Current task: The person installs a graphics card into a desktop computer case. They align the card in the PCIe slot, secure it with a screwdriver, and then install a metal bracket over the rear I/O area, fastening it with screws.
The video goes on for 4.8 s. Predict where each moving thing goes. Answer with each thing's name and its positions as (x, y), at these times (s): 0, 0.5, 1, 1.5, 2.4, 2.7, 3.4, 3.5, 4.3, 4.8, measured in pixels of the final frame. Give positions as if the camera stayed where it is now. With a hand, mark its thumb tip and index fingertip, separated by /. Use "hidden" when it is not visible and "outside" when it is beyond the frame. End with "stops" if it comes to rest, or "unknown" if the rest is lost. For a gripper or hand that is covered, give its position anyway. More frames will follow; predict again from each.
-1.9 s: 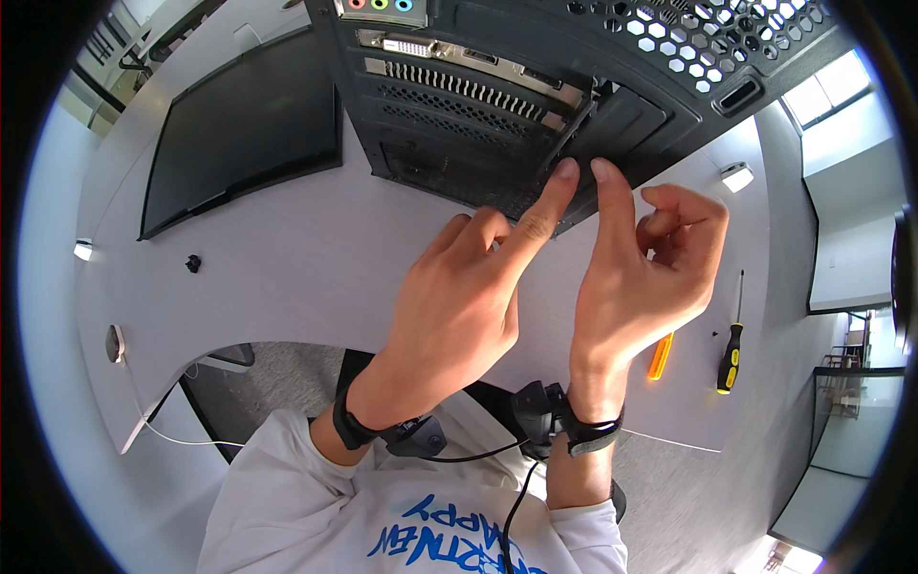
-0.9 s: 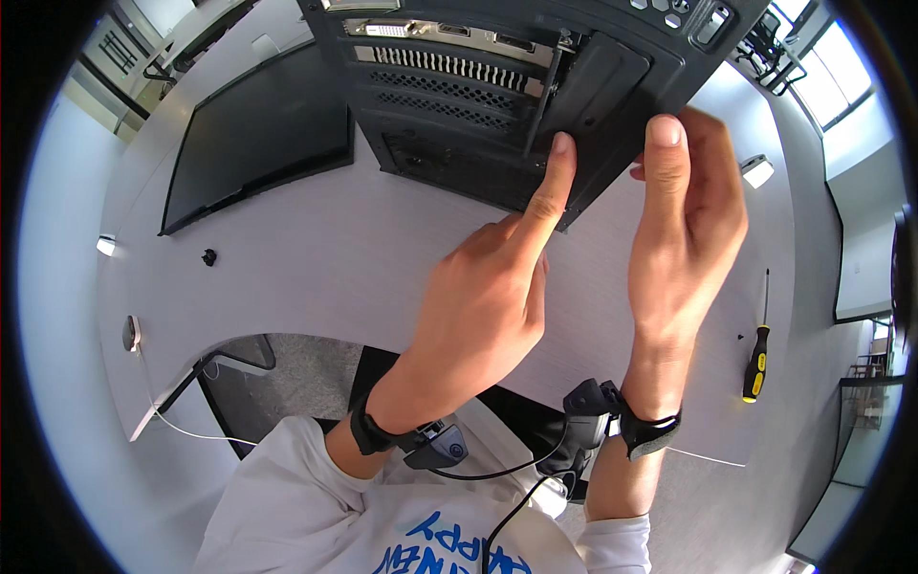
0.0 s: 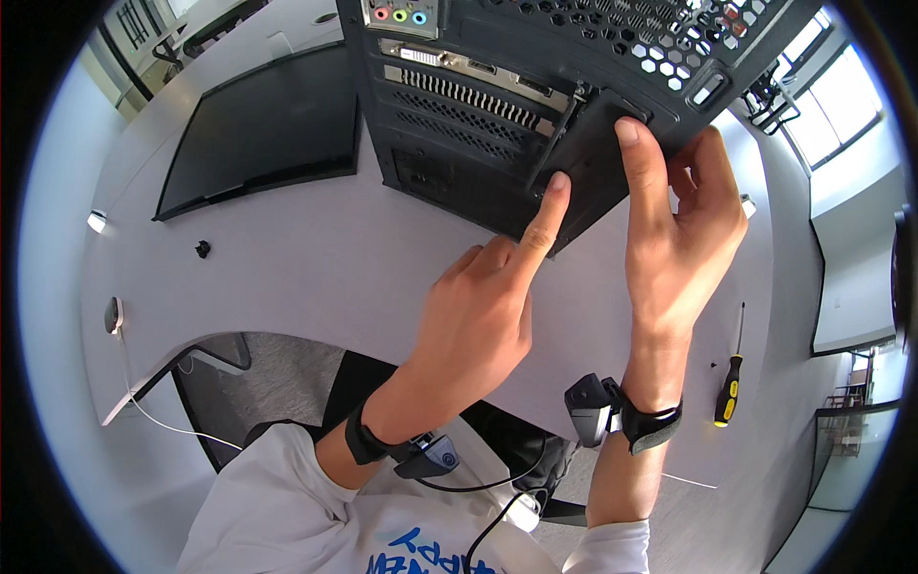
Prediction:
black metal slot cover bracket: (594, 148) (598, 156) (601, 147) (588, 161) (605, 160) (607, 160) (610, 175) (607, 179) (634, 233) (629, 263)
left hand: (519, 278)/(548, 180) (522, 275)/(545, 176) (529, 277)/(547, 179) (529, 282)/(532, 178) (565, 284)/(544, 189) (574, 275)/(551, 179) (574, 198)/(575, 162) (572, 201)/(572, 162) (572, 282)/(572, 222) (596, 306)/(598, 284)
right hand: (613, 123)/(647, 140) (611, 128)/(647, 138) (602, 115)/(643, 139) (605, 135)/(690, 122) (599, 187)/(634, 114) (610, 187)/(625, 116) (635, 176)/(643, 141) (631, 179)/(642, 151) (643, 302)/(673, 274) (572, 330)/(609, 281)

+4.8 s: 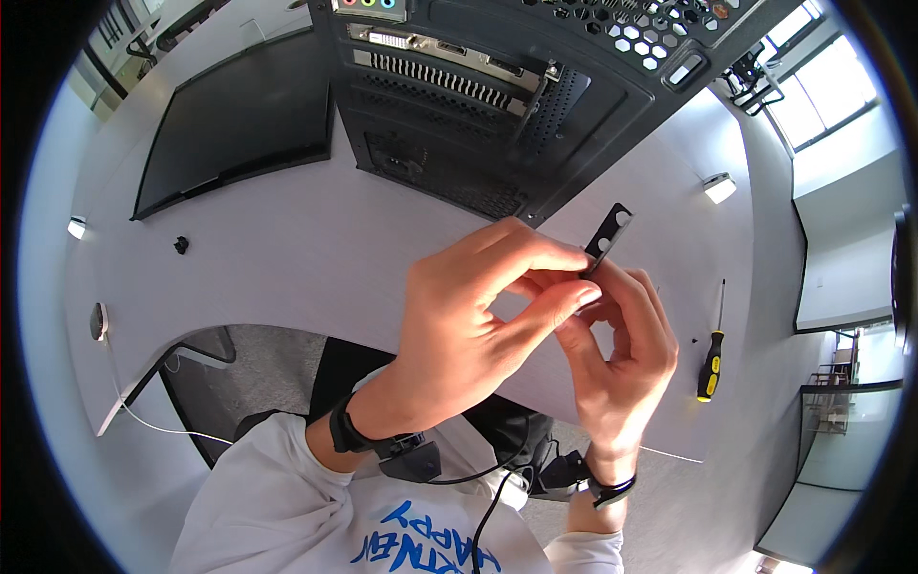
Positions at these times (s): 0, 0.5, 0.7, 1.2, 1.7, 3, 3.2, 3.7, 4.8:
black metal slot cover bracket: (605, 241) (599, 182) (596, 160) (589, 120) (580, 124) (575, 123) (576, 121) (570, 116) (653, 173)
left hand: (572, 284)/(574, 263) (532, 280)/(552, 279) (504, 269)/(528, 271) (517, 235)/(528, 144) (536, 252)/(535, 136) (552, 169)/(529, 163) (551, 174)/(530, 174) (549, 160)/(522, 159) (517, 205)/(523, 194)
right hand: (549, 309)/(586, 259) (622, 159)/(614, 147) (591, 143)/(578, 134) (611, 153)/(607, 133) (605, 154)/(593, 140) (589, 139)/(587, 103) (591, 139)/(588, 102) (594, 138)/(587, 109) (649, 130)/(631, 112)

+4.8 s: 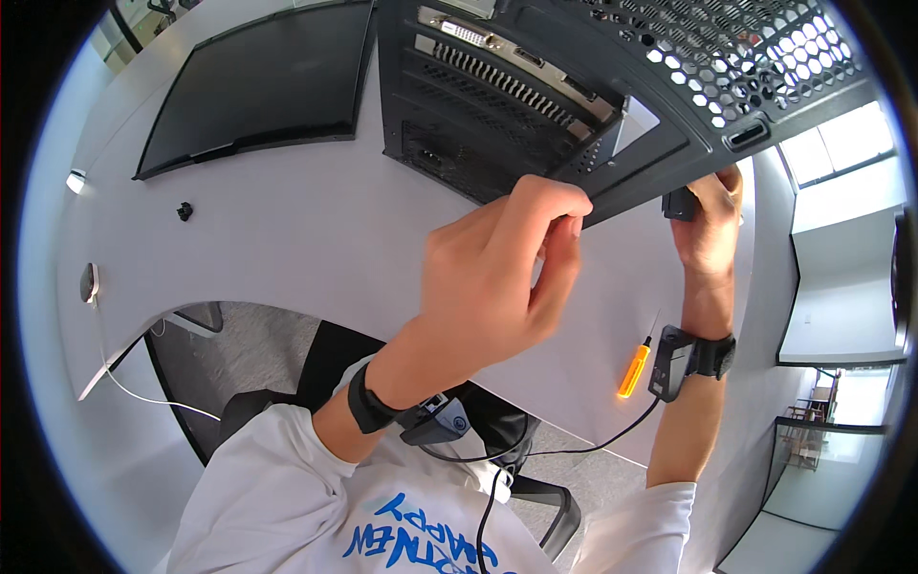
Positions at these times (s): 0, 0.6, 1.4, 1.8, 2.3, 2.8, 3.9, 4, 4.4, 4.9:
black metal slot cover bracket: (680, 204) (653, 177) (612, 142) (622, 134) (616, 139) (608, 145) (611, 151) (612, 150) (607, 167) (638, 170)
left hand: (558, 220)/(568, 212) (561, 238)/(578, 222) (548, 221)/(560, 202) (583, 212)/(591, 164) (575, 206)/(582, 174) (568, 193)/(553, 195) (564, 213)/(564, 219) (565, 213)/(561, 219) (575, 229)/(559, 215) (577, 221)/(549, 202)
right hand: (683, 163)/(668, 142) (675, 131)/(657, 112) (651, 138)/(672, 99) (654, 138)/(673, 92) (650, 145)/(674, 92) (646, 144)/(666, 87) (625, 191)/(660, 181) (620, 177)/(644, 168) (625, 171)/(630, 180) (663, 178)/(663, 191)

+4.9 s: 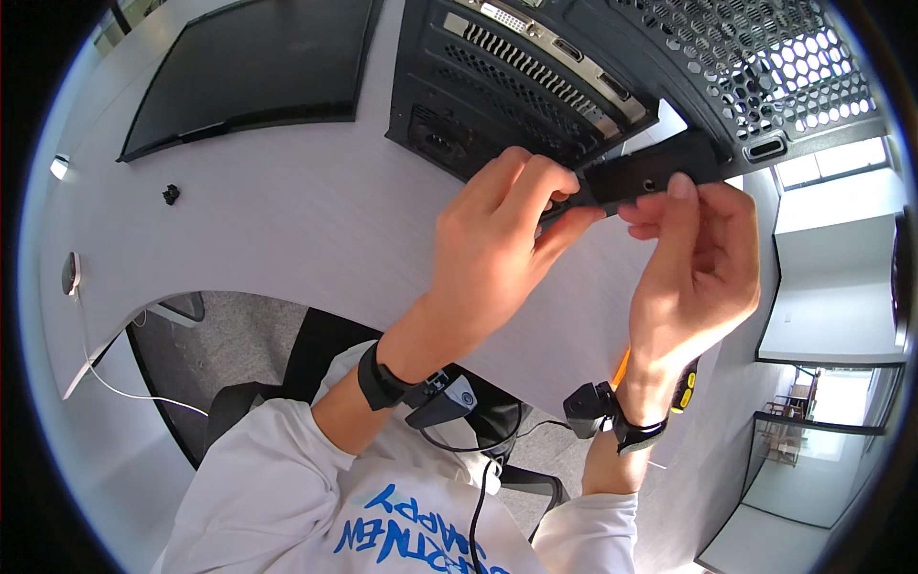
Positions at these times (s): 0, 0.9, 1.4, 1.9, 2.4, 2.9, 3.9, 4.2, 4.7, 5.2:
black metal slot cover bracket: (648, 168) (641, 165) (642, 223) (620, 228) (595, 260) (590, 193) (581, 159) (601, 189) (626, 164) (620, 152)
left hand: (583, 213)/(559, 194) (579, 177)/(549, 177) (548, 197)/(535, 193) (528, 211)/(554, 174) (578, 289)/(595, 239) (561, 229)/(553, 202) (547, 195)/(538, 164) (553, 208)/(544, 173) (555, 185)/(575, 160) (549, 176)/(561, 160)
right hand: (673, 178)/(672, 190) (655, 163)/(673, 175) (652, 228)/(664, 254) (652, 255)/(649, 256) (541, 305)/(561, 290) (553, 250)/(599, 215) (555, 232)/(602, 193) (576, 235)/(610, 204) (598, 200)/(610, 202) (598, 191)/(610, 187)

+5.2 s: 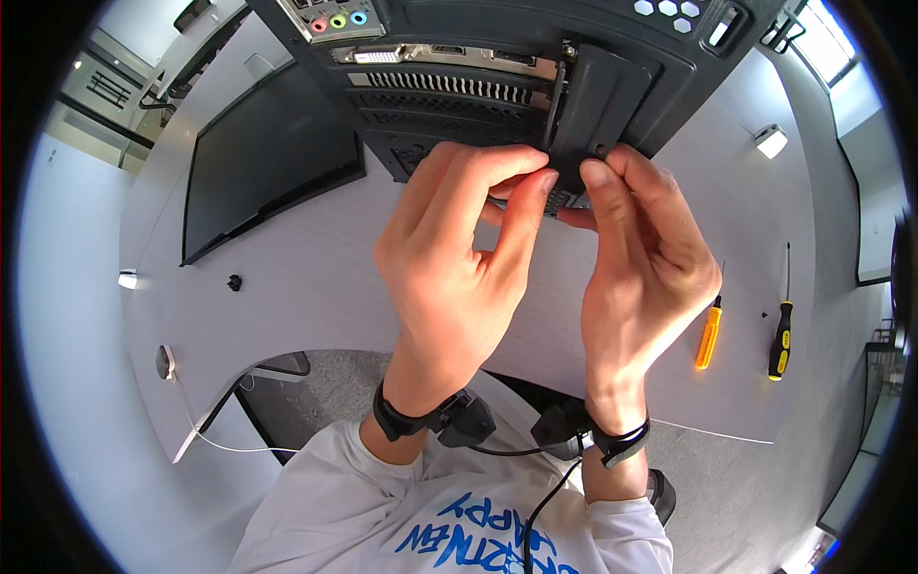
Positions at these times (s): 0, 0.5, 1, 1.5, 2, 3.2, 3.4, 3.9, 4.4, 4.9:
black metal slot cover bracket: (594, 118) (556, 115) (471, 153) (509, 123) (525, 130) (590, 138) (604, 142) (617, 136) (626, 132) (652, 175)
left hand: (530, 174)/(530, 155) (513, 167)/(505, 153) (471, 170)/(471, 135) (494, 168)/(494, 163) (517, 172)/(490, 150) (537, 177)/(521, 154) (532, 187)/(522, 161) (526, 186)/(528, 169) (523, 186)/(526, 174) (532, 202)/(529, 182)
right hand: (587, 170)/(600, 160) (576, 183)/(587, 165) (547, 204)/(572, 181) (553, 209)/(580, 181) (570, 195)/(583, 171) (602, 177)/(607, 170) (607, 180)/(609, 172) (629, 175)/(618, 163) (626, 166)/(624, 153) (647, 203)/(650, 196)

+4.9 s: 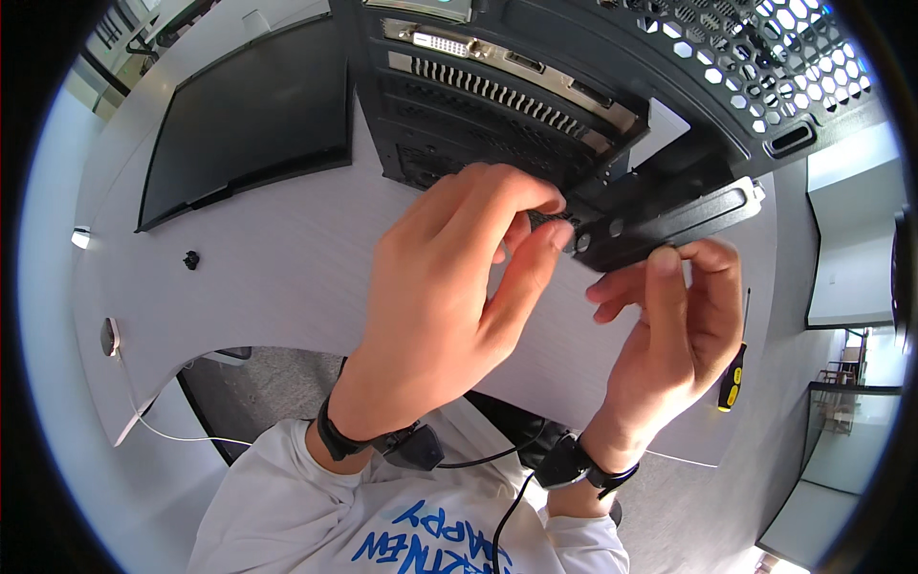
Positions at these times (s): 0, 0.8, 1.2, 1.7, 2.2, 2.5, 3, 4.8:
black metal slot cover bracket: (666, 225) (585, 286) (561, 265) (553, 186) (578, 194) (622, 194) (591, 151) (566, 172)
left hand: (547, 229)/(549, 210) (530, 304)/(566, 246) (561, 273)/(584, 170) (535, 223)/(537, 159) (549, 232)/(553, 179) (558, 239)/(560, 202) (562, 225)/(557, 207) (521, 222)/(514, 224)
right hand: (656, 250)/(660, 244) (632, 305)/(640, 283) (563, 303)/(590, 281) (549, 257)/(579, 245) (557, 265)/(599, 268) (580, 264)/(610, 275) (559, 230)/(580, 231) (537, 255)/(585, 214)

